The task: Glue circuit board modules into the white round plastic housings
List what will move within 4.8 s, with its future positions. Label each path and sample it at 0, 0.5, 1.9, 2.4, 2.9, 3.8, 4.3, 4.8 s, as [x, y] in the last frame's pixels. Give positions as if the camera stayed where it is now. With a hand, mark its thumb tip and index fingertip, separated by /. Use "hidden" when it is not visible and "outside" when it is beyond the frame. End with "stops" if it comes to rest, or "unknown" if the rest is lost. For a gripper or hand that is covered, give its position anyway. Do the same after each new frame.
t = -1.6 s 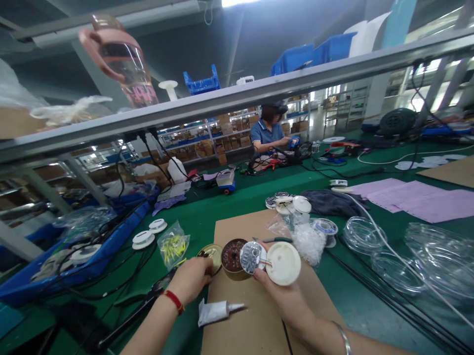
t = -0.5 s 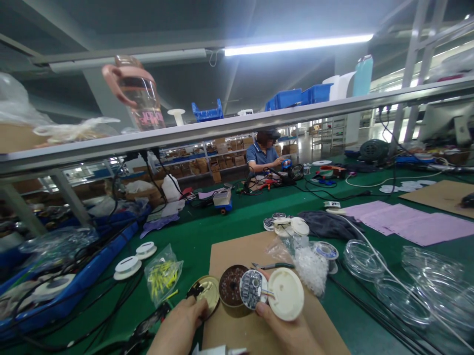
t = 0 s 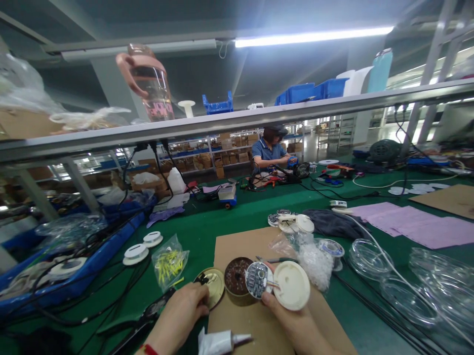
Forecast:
white round housing with wired circuit board: [283, 284] [291, 279] [288, 284] [282, 304] [271, 306] [278, 294] stops
small black pad: hidden [209, 277] [226, 275] [223, 286] [232, 299] [218, 285] [214, 290] hidden
left hand: [203, 307]/[206, 311] [206, 286]/[211, 289] [227, 277]/[216, 276] [220, 289]/[211, 289] [225, 304]/[222, 300] [214, 286]/[218, 285] [206, 295]/[209, 291] [188, 271]/[181, 272]
right hand: [266, 292]/[265, 265] [272, 282]/[275, 256] [268, 290]/[268, 270] [263, 323]/[260, 300] [257, 328]/[246, 297] [259, 307]/[256, 277] stops

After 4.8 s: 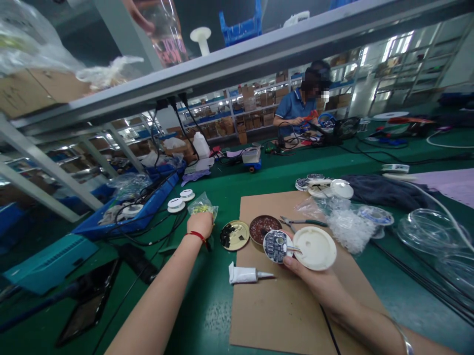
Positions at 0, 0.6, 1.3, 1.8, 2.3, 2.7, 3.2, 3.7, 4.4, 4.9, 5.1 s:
white round housing with wired circuit board: [305, 248] [301, 252] [300, 254] [297, 255] [296, 258] [295, 259] [295, 258] [296, 251] [287, 247] stops
small yellow component: hidden [265, 241] [264, 238] [264, 249] [269, 254] hidden hidden hidden [264, 240] [271, 242] [272, 243]
left hand: [217, 221]/[211, 221] [259, 242]/[263, 244] [256, 247]/[266, 236] [258, 253]/[261, 245] [264, 263]/[269, 265] [263, 265]/[273, 264] [262, 268]/[271, 272] [272, 272]/[272, 250] [272, 263]/[255, 228] [273, 264]/[260, 233] [274, 260]/[263, 230]
right hand: [284, 256]/[281, 233] [282, 263]/[276, 235] [281, 266]/[275, 236] [280, 268]/[271, 240] [279, 275]/[266, 247] [279, 277]/[267, 250] [280, 275]/[265, 249] [283, 270]/[273, 241] [295, 271]/[296, 214] [290, 257]/[287, 220] [289, 260]/[284, 221]

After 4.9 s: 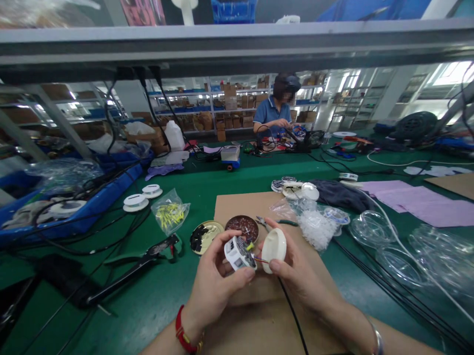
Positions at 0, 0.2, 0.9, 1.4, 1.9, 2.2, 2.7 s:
white round housing with wired circuit board: [265, 251] [266, 253] [269, 254] [271, 256] [270, 261] [266, 260] [265, 261]
left hand: [253, 271]/[239, 236] [254, 267]/[242, 233] [260, 276]/[248, 243] [264, 275]/[252, 242] [268, 279]/[263, 246] [268, 279]/[262, 244] [269, 283]/[265, 245]
right hand: [272, 263]/[267, 222] [270, 265]/[263, 223] [265, 254]/[261, 231] [289, 241]/[265, 229] unknown

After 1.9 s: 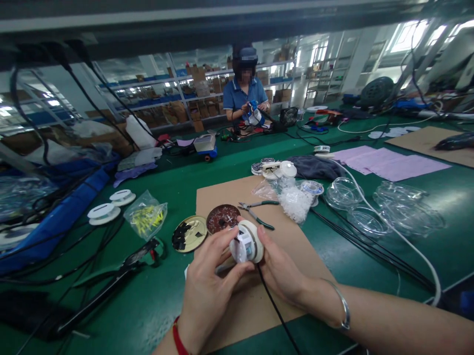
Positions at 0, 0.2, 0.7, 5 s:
white round housing with wired circuit board: [247, 244] [246, 244] [246, 244] [121, 211]

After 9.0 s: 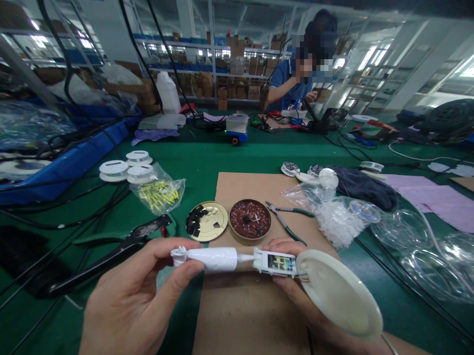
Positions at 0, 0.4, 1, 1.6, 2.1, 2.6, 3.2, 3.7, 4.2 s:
white glue tube: hidden [213, 262] [221, 297] [240, 312] [240, 312] [240, 312] [225, 297] [217, 289] [228, 239]
white round housing with wired circuit board: [326, 286] [322, 282] [344, 276] [338, 276] [315, 263] [312, 265] [309, 262] [309, 262] [300, 265]
small black pad: hidden hidden hidden hidden [252, 257] [261, 265] [262, 269] hidden hidden
right hand: [275, 273]/[272, 254] [275, 270]/[273, 251] [295, 261]/[289, 236] [298, 265]/[290, 239] [287, 270]/[272, 251] [284, 274]/[268, 253] [285, 271]/[268, 249] [288, 284]/[271, 249] [273, 297]/[259, 238]

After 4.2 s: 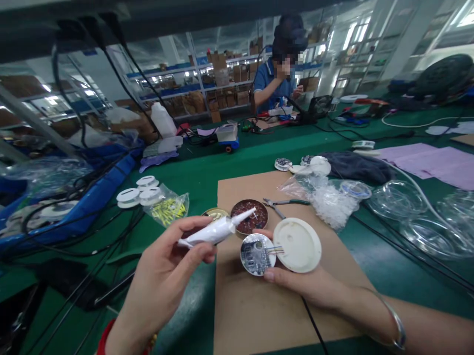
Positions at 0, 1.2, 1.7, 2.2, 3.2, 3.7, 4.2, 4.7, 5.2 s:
white glue tube: [215, 232] [235, 254] [236, 254] [235, 256] [224, 277] [222, 270] stops
white round housing with wired circuit board: [288, 247] [287, 248] [287, 248] [287, 248] [318, 247] [311, 248] [303, 245] [303, 243] [298, 251]
small yellow component: hidden hidden hidden hidden hidden hidden hidden [187, 205] [249, 245]
left hand: [209, 240]/[206, 224] [222, 257]/[213, 242] [224, 257]/[214, 243] [222, 260]/[212, 245] [217, 274]/[212, 271] [177, 217]/[183, 216] [187, 206]/[185, 207] [183, 190]/[191, 194] [241, 249]/[249, 239]
right hand: [266, 275]/[253, 231] [268, 276]/[255, 228] [267, 276]/[255, 226] [268, 276]/[256, 227] [282, 253]/[283, 204] [280, 256]/[275, 211] [278, 259]/[272, 214] [276, 255]/[270, 212] [273, 269]/[263, 220]

